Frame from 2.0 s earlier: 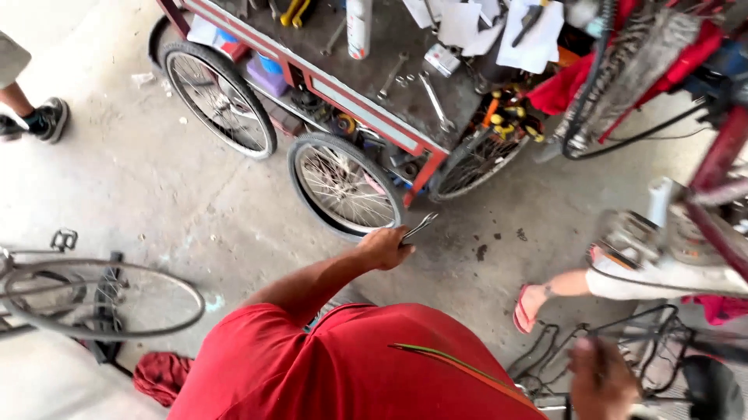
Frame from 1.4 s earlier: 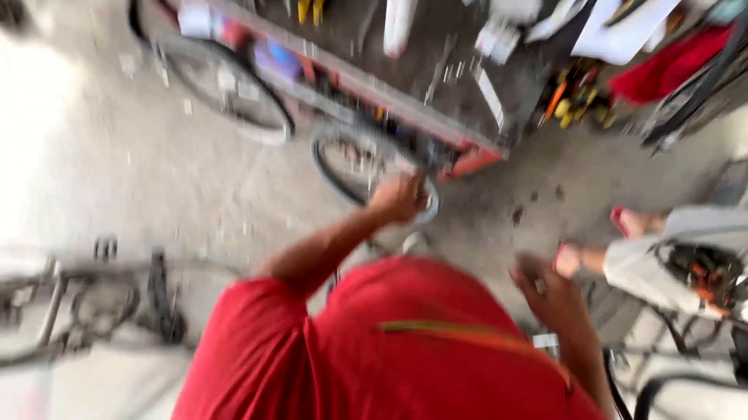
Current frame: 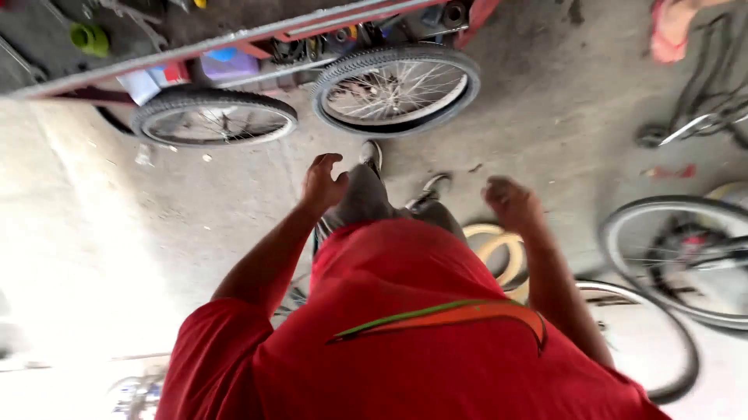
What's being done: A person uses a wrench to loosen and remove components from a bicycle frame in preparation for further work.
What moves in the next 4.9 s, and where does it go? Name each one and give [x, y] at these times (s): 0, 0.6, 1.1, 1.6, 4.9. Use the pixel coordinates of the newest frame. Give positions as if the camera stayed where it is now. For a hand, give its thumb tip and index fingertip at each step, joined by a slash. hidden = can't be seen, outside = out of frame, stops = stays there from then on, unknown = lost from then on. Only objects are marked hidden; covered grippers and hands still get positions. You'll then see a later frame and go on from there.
left hand: [344, 173]/[340, 155] [347, 37]/[341, 37] [368, 35]/[354, 29] [332, 45]/[335, 39] outside
right hand: [483, 194]/[485, 185] [384, 247]/[388, 245] [387, 239]/[392, 236] [409, 241]/[412, 238] unknown

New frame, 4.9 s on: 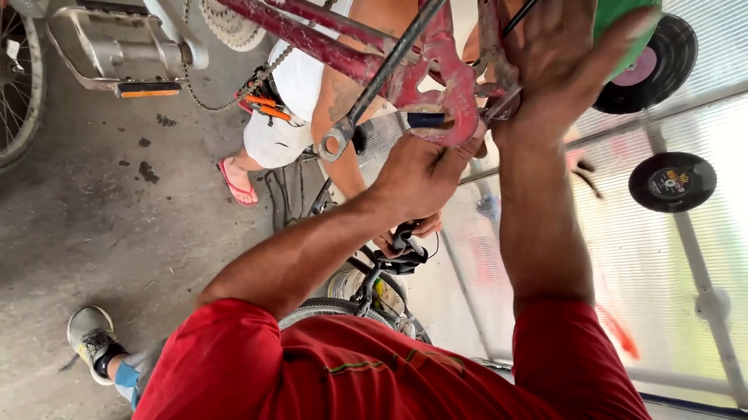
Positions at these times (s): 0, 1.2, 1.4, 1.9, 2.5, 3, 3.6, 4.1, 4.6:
knife with steel blade: [493, 111] [484, 114] [491, 117] hidden hidden hidden hidden [346, 172] [371, 150]
dark red bicycle frame: hidden [376, 50] [377, 49] [384, 59] [373, 49] [376, 49] [360, 27] outside outside
left hand: [475, 131]/[473, 164] [458, 133]/[434, 167] [476, 142]/[453, 170] [429, 141]/[415, 182] [466, 134]/[432, 162] [425, 137]/[407, 179] [438, 107]/[415, 157] [341, 180]/[324, 210] [362, 172]/[341, 178]

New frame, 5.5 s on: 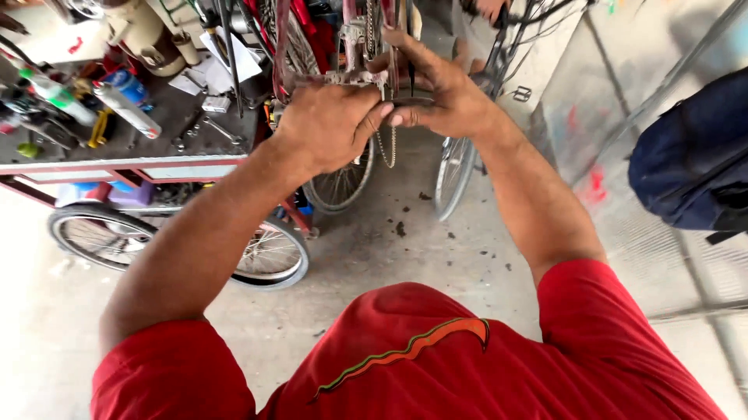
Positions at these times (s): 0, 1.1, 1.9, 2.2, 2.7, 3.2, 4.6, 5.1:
knife with steel blade: hidden hidden hidden hidden [421, 87] [400, 98] [410, 101] [394, 108]
dark red bicycle frame: [339, 47] [330, 41] [330, 44] [325, 49] [350, 54] [352, 36] [352, 59] [363, 59]
left hand: [387, 111]/[368, 112] [356, 91]/[322, 104] [345, 77]/[315, 92] [326, 126]/[322, 144] [413, 111]/[404, 130] [405, 122]/[399, 144] [419, 110]/[408, 131] [375, 135]/[368, 141]
right hand: [395, 123]/[390, 36] [387, 115]/[386, 37] [395, 111]/[399, 37] [409, 140]/[402, 36] [421, 111]/[410, 39] [406, 118]/[393, 47] [421, 107]/[399, 46] [422, 95]/[402, 43]

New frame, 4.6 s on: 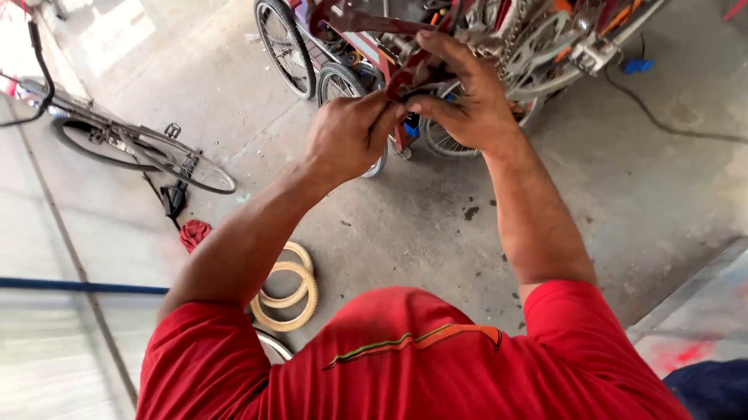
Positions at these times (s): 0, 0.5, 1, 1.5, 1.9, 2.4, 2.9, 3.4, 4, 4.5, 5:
knife with steel blade: [409, 98] [398, 94] [420, 100] [283, 47] [421, 89] [372, 95] [311, 136] [371, 134] [375, 93] [394, 100] [392, 89]
dark red bicycle frame: [415, 23] [423, 31] [432, 40] [434, 61] [421, 67] [416, 67] [413, 81] [415, 70] [434, 48] [570, 74] [530, 64]
left hand: [402, 111]/[393, 122] [351, 103]/[353, 104] [402, 119]/[391, 136] [301, 81]/[303, 115] [409, 111]/[402, 128] [347, 101]/[346, 105] [303, 146]/[306, 170] [356, 135]/[360, 155] [357, 92]/[374, 150] [377, 100]/[380, 154] [369, 87]/[389, 147]
right hand: [410, 110]/[424, 40] [405, 100]/[421, 40] [407, 125]/[424, 48] [408, 125]/[434, 42] [412, 122]/[423, 50] [405, 101]/[418, 66] [386, 112]/[431, 45] [402, 109]/[426, 45] [419, 145]/[451, 38] [669, 56]/[612, 17] [570, 76]/[565, 20]

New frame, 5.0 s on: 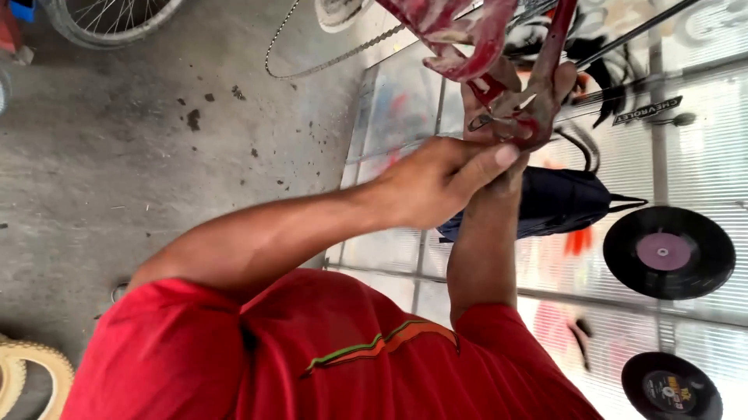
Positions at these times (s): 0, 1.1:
knife with steel blade: [524, 146] [483, 155]
left hand: [486, 142]/[481, 188] [464, 169]/[432, 184]
right hand: [566, 90]/[549, 31] [523, 84]/[562, 29]

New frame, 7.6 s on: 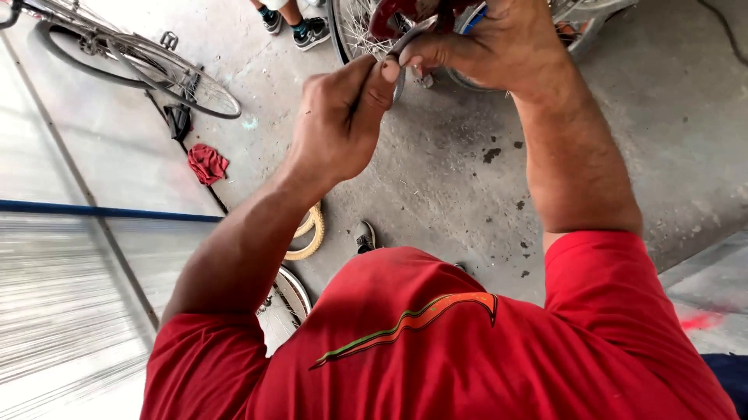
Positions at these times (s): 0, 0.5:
knife with steel blade: [407, 41] [384, 31]
left hand: [391, 73]/[381, 108] [375, 63]/[355, 108]
right hand: [394, 60]/[422, 28] [365, 30]/[409, 28]

